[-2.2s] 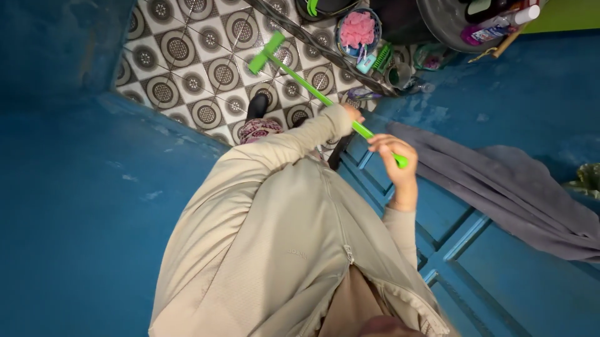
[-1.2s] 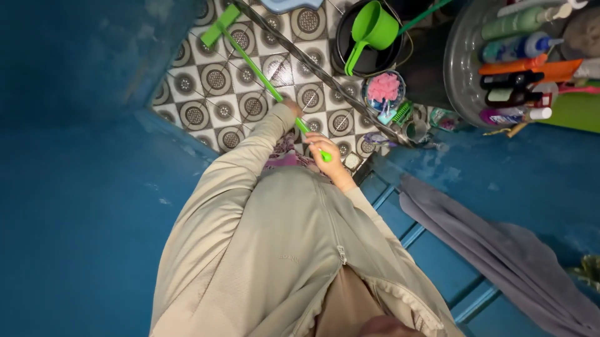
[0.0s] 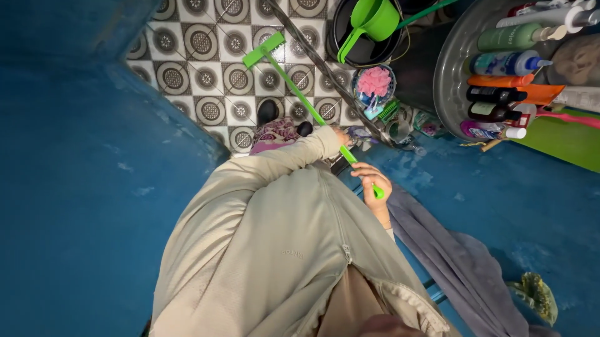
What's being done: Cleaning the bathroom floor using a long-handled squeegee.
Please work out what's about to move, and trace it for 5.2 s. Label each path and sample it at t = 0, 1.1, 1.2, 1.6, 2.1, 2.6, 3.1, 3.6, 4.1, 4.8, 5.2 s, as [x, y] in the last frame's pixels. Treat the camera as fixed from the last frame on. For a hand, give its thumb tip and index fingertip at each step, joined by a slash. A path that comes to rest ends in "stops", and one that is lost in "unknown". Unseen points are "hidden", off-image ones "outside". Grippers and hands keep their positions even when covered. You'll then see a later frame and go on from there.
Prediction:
green long-handled squeegee: [307, 106] [263, 52] [262, 53] [306, 104] [285, 117] [233, 80] [279, 111] [288, 135] [228, 109] [217, 105] [282, 132]
left hand: [352, 146]/[344, 145] [293, 86]/[289, 82] [295, 88]/[292, 85] [347, 138]/[341, 140] [335, 142]/[326, 144] [281, 107]/[275, 105] [328, 130]/[318, 131] [346, 148]/[338, 150] [283, 125]/[279, 129] [279, 113]/[275, 115] [345, 128]/[340, 133]
right hand: [364, 177]/[358, 184] [304, 118]/[307, 123] [305, 121]/[308, 125] [365, 165]/[364, 173] [344, 186]/[344, 189] [287, 144]/[291, 146] [340, 167]/[343, 172] [354, 198]/[356, 200] [285, 168]/[289, 170] [275, 154]/[281, 157] [350, 178]/[356, 181]

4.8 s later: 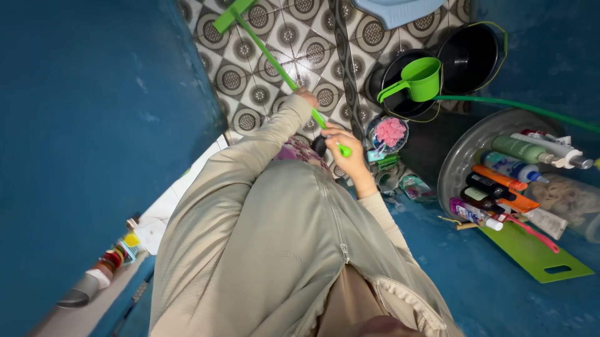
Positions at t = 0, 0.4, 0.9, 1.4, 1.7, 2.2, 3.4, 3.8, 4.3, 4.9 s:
green long-handled squeegee: [280, 70] [320, 125] [314, 132] [260, 68] [273, 76] [345, 117] [330, 63] [362, 115] [367, 136] [363, 105]
left hand: [319, 108]/[312, 108] [365, 151]/[357, 153] [349, 163]/[342, 163] [295, 98]/[291, 95] [306, 99]/[300, 96] [379, 146]/[373, 146] [354, 109]/[348, 100] [387, 155]/[379, 155] [388, 172]/[377, 171] [378, 146]/[366, 147]
right hand: [326, 139]/[327, 144] [381, 191]/[382, 196] [364, 198]/[365, 198] [309, 136]/[309, 138] [322, 137]/[325, 139] [401, 192]/[400, 195] [355, 132]/[357, 134] [394, 187]/[394, 193] [401, 215]/[399, 217] [390, 183]/[388, 187]

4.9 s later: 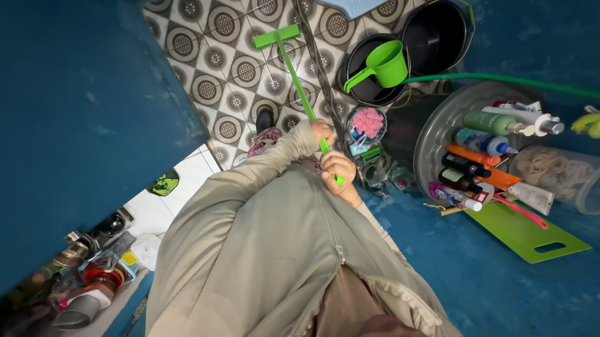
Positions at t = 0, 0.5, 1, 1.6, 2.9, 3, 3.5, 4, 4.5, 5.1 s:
green long-handled squeegee: [303, 96] [306, 99] [289, 60] [310, 85] [247, 64] [251, 69] [307, 124] [290, 124] [242, 102] [309, 148]
left hand: [336, 138]/[325, 141] [349, 151]/[338, 153] [312, 107]/[308, 117] [348, 134]/[342, 134] [294, 104]/[296, 97] [298, 107]/[298, 100] [366, 145]/[361, 143] [346, 146]/[341, 149] [299, 122]/[296, 115] [380, 154]/[373, 153]
right hand: [322, 172]/[326, 177] [340, 177]/[341, 169] [309, 133]/[312, 126] [345, 156]/[345, 149] [294, 127]/[294, 116] [297, 130]/[298, 118] [369, 171]/[368, 162] [354, 170]/[352, 157] [302, 148]/[295, 138] [380, 183]/[374, 174]

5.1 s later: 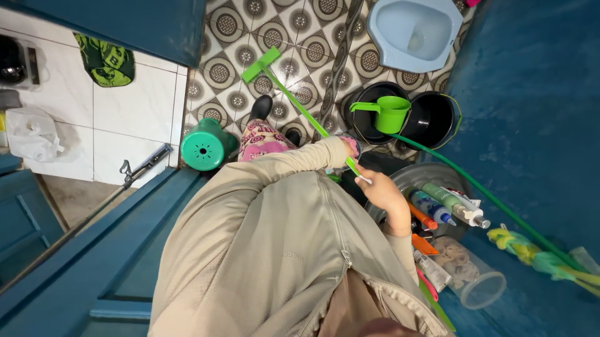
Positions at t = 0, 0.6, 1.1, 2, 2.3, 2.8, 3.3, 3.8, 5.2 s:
green long-handled squeegee: [307, 115] [271, 73] [288, 75] [321, 81] [316, 47] [320, 64] [342, 111] [339, 88] [303, 98]
left hand: [356, 163]/[350, 160] [307, 127]/[304, 128] [335, 130]/[330, 131] [346, 146]/[337, 145] [333, 101]/[333, 90] [344, 129]/[346, 120] [348, 182]/[351, 176] [339, 162]/[339, 161] [336, 157]/[333, 156]
right hand: [354, 177]/[351, 168] [311, 149]/[310, 139] [333, 150]/[332, 143] [344, 161]/[345, 152] [332, 109]/[334, 100] [344, 139]/[344, 131] [353, 190]/[357, 181] [338, 173]/[345, 165] [342, 168]/[342, 158]

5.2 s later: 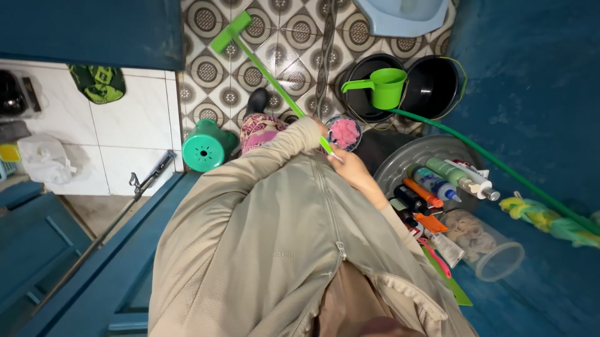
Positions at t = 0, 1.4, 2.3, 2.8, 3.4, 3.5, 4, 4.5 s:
green long-handled squeegee: [278, 88] [274, 110] [290, 75] [338, 69] [269, 66] [259, 64] [283, 69] [341, 72]
left hand: [324, 144]/[322, 142] [319, 135]/[319, 128] [321, 95]/[320, 88] [378, 88]/[364, 89] [305, 87]/[310, 79] [303, 81]/[298, 81] [320, 77]/[317, 82] [378, 82]/[372, 82]
right hand: [327, 156]/[328, 145] [334, 162]/[332, 157] [349, 111]/[364, 128] [394, 112]/[409, 125] [350, 81]/[341, 99] [332, 82]/[325, 98] [346, 82]/[336, 104] [411, 96]/[395, 123]

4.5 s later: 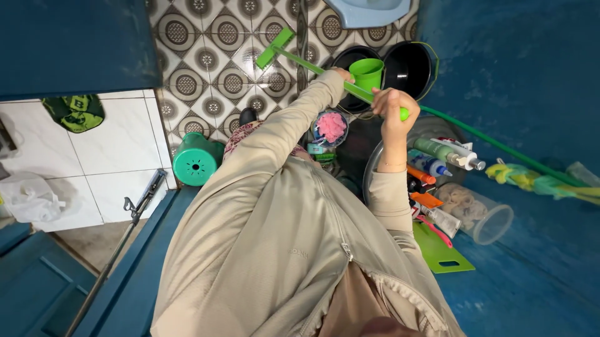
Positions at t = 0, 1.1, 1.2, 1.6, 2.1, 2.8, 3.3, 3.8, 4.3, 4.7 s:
green long-handled squeegee: [319, 71] [227, 76] [234, 77] [314, 82] [282, 79] [236, 28] [316, 74] [303, 73] [292, 26] [300, 36]
left hand: [355, 76]/[349, 76] [264, 79]/[257, 87] [271, 85]/[267, 94] [350, 98]/[340, 103] [312, 115]/[307, 113] [287, 67]/[277, 65] [349, 116]/[338, 116] [326, 125]/[321, 123] [296, 62]/[301, 55] [314, 87]/[313, 83]
right hand: [391, 89]/[379, 117] [285, 87]/[288, 112] [296, 92]/[298, 116] [386, 114]/[374, 138] [356, 138]/[344, 147] [295, 68]/[290, 80] [353, 134]/[353, 131] [322, 149]/[327, 136] [297, 70]/[303, 57] [315, 92]/[322, 76]

